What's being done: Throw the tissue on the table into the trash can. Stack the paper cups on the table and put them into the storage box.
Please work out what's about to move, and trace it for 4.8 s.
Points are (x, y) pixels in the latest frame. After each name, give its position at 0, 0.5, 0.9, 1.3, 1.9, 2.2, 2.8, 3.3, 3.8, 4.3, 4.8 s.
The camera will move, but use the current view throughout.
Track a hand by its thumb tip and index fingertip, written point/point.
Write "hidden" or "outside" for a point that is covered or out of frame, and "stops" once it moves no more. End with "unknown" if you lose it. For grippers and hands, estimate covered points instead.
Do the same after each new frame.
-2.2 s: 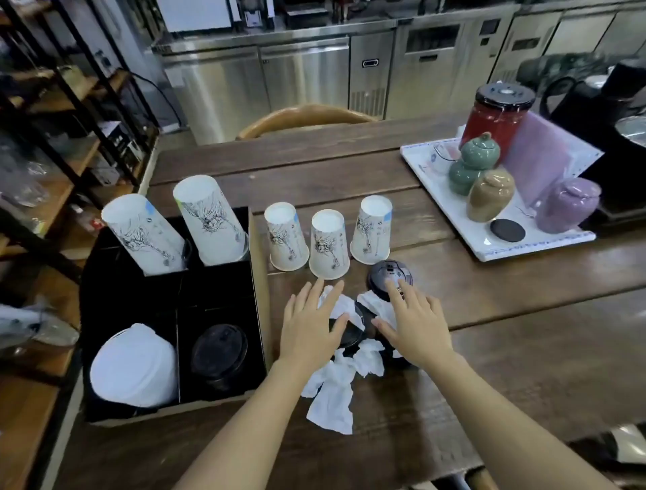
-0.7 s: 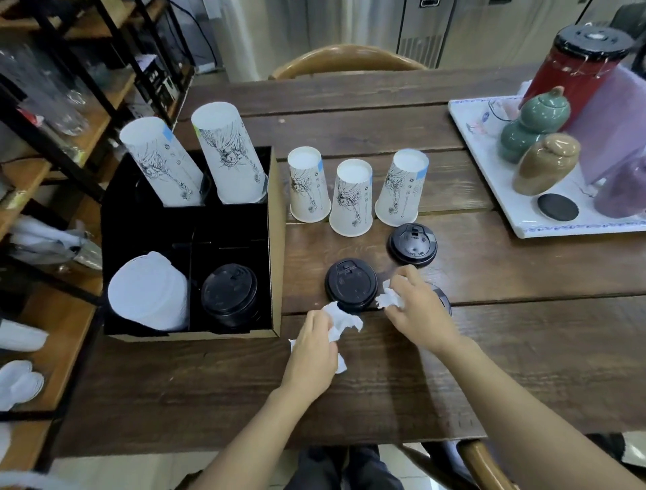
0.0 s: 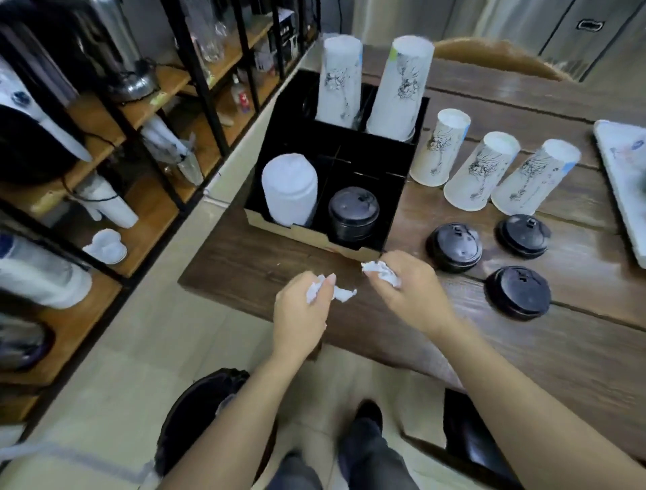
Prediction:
crumpled white tissue: (325, 290) (120, 423) (185, 444) (194, 463) (194, 463) (194, 463) hidden hidden hidden hidden hidden
crumpled white tissue: (381, 272) (209, 387) (227, 423) (231, 441) (231, 441) (231, 441) hidden hidden hidden hidden hidden
white printed paper cup: (482, 172) (482, 172) (482, 172) (482, 172) (482, 172) (482, 172) (482, 172) (482, 172) (474, 176) (526, 116) (549, 165)
left hand: (329, 275)/(312, 304) (147, 409)/(157, 412) (196, 443)/(196, 448) (218, 446)/(198, 432) (74, 389)/(64, 360) (91, 295)/(70, 254) (419, 191)/(406, 142) (500, 152)/(492, 117) (491, 163)/(485, 147) (561, 86)/(567, 62) (590, 130)/(582, 123)
right hand: (368, 269)/(388, 281) (208, 387)/(210, 394) (224, 423)/(229, 421) (225, 449)/(218, 410) (108, 391)/(88, 322) (113, 310)/(124, 218) (453, 205)/(492, 143) (499, 166)/(538, 114) (482, 174)/(501, 150) (541, 90)/(558, 76) (564, 143)/(590, 131)

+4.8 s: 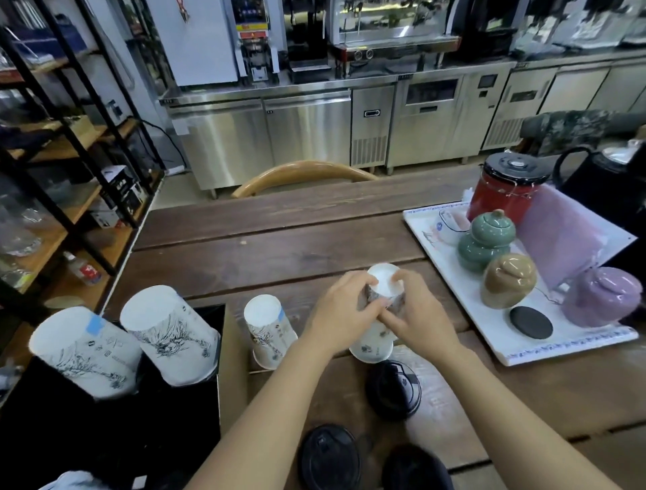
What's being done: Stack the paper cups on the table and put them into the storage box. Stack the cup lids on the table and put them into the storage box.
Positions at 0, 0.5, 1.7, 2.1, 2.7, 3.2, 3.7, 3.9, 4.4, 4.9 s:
white printed paper cup: (380, 306) (376, 314) (310, 321) (315, 319) (294, 256) (151, 234) (163, 327) (169, 323) (162, 324) (162, 324)
left hand: (385, 296)/(378, 282) (360, 293)/(350, 282) (272, 303)/(280, 312) (291, 313)/(299, 313) (254, 266)/(270, 265) (58, 229)/(117, 234) (94, 305)/(140, 315) (124, 308)/(146, 314) (230, 368)/(216, 338) (333, 472)/(295, 437)
right hand: (374, 304)/(389, 279) (362, 323)/(386, 291) (299, 336)/(309, 299) (307, 353)/(319, 298) (273, 310)/(291, 251) (130, 307)/(150, 231) (166, 373)/(185, 314) (167, 369)/(188, 314) (251, 374)/(274, 315) (326, 464)/(343, 424)

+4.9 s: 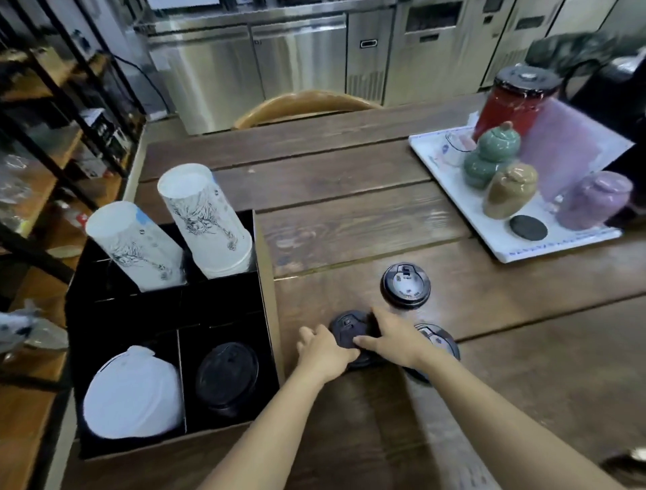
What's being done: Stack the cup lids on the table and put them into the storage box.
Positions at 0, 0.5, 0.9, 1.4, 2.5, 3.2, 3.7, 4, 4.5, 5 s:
black plastic cup lid: (353, 335) (365, 326) (424, 329) (435, 348) (424, 256) (408, 274) (394, 269) (357, 250) (213, 318) (201, 364)
left hand: (359, 344)/(322, 326) (361, 329)/(343, 318) (415, 325)/(401, 323) (426, 345)/(414, 341) (423, 250)/(414, 249) (402, 263)/(390, 270) (391, 263)/(382, 267) (345, 246)/(343, 246) (184, 306)/(195, 310) (175, 346)/(186, 363)
right hand: (352, 338)/(363, 312) (361, 316)/(371, 291) (420, 309)/(424, 300) (430, 331)/(435, 329) (428, 244)/(431, 251) (406, 262)/(407, 280) (390, 257)/(403, 263) (354, 234)/(368, 238) (210, 296)/(237, 301) (196, 346)/(238, 351)

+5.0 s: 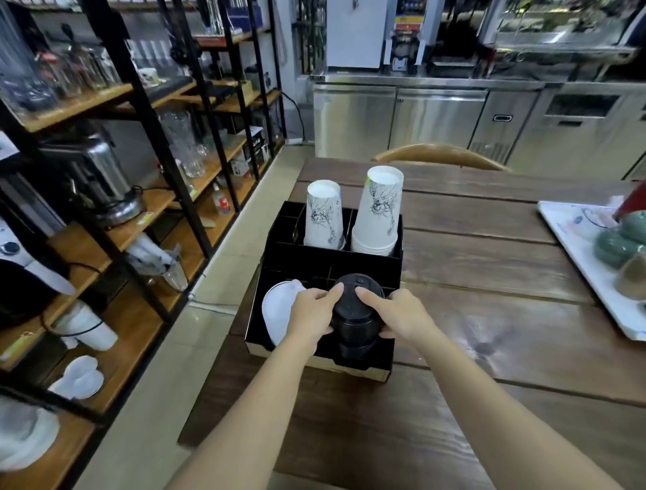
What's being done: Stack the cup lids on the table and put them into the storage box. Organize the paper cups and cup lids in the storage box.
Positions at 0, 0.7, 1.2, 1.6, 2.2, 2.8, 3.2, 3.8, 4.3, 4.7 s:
black plastic cup lid: (356, 300) (354, 311) stops
left hand: (341, 282)/(343, 297) (343, 298)/(342, 310) (343, 252)/(340, 251) (379, 169)/(363, 173) (389, 180)/(382, 176) (361, 170)/(360, 175) (310, 169)/(302, 178) (312, 185)/(320, 188) (339, 259)/(339, 254) (343, 283)/(347, 282)
right hand: (356, 287)/(373, 308) (354, 299)/(370, 314) (385, 258)/(391, 255) (373, 238)/(413, 191) (371, 230)/(380, 180) (394, 215)/(410, 180) (324, 250)/(351, 198) (322, 252)/(327, 200) (352, 274)/(357, 265) (354, 296)/(369, 292)

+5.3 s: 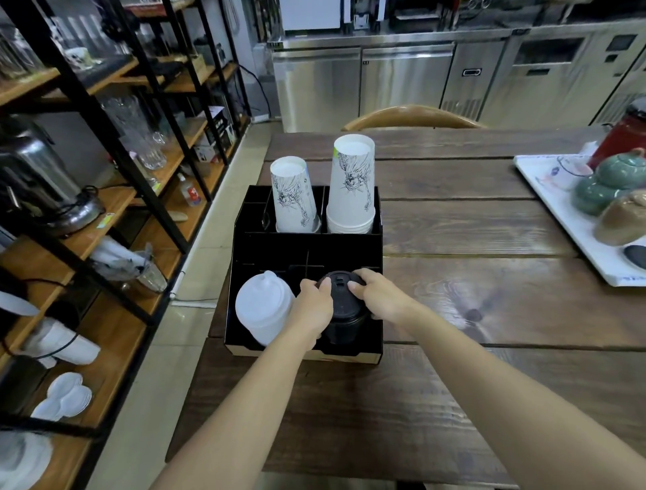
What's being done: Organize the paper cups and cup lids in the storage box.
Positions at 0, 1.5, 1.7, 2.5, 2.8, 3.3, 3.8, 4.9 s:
black plastic cup lid: (342, 296) (341, 295) (339, 298) (334, 312) stops
left hand: (326, 274)/(321, 283) (323, 274)/(321, 278) (320, 279)/(315, 284) (288, 242)/(293, 243) (239, 263)/(232, 255) (248, 296)/(242, 297) (252, 287)/(247, 285) (254, 289)/(259, 286)
right hand: (347, 278)/(345, 276) (344, 280)/(346, 285) (339, 281)/(342, 285) (331, 244)/(339, 239) (279, 267)/(288, 258) (276, 287)/(284, 285) (284, 274)/(288, 280) (279, 279)/(290, 280)

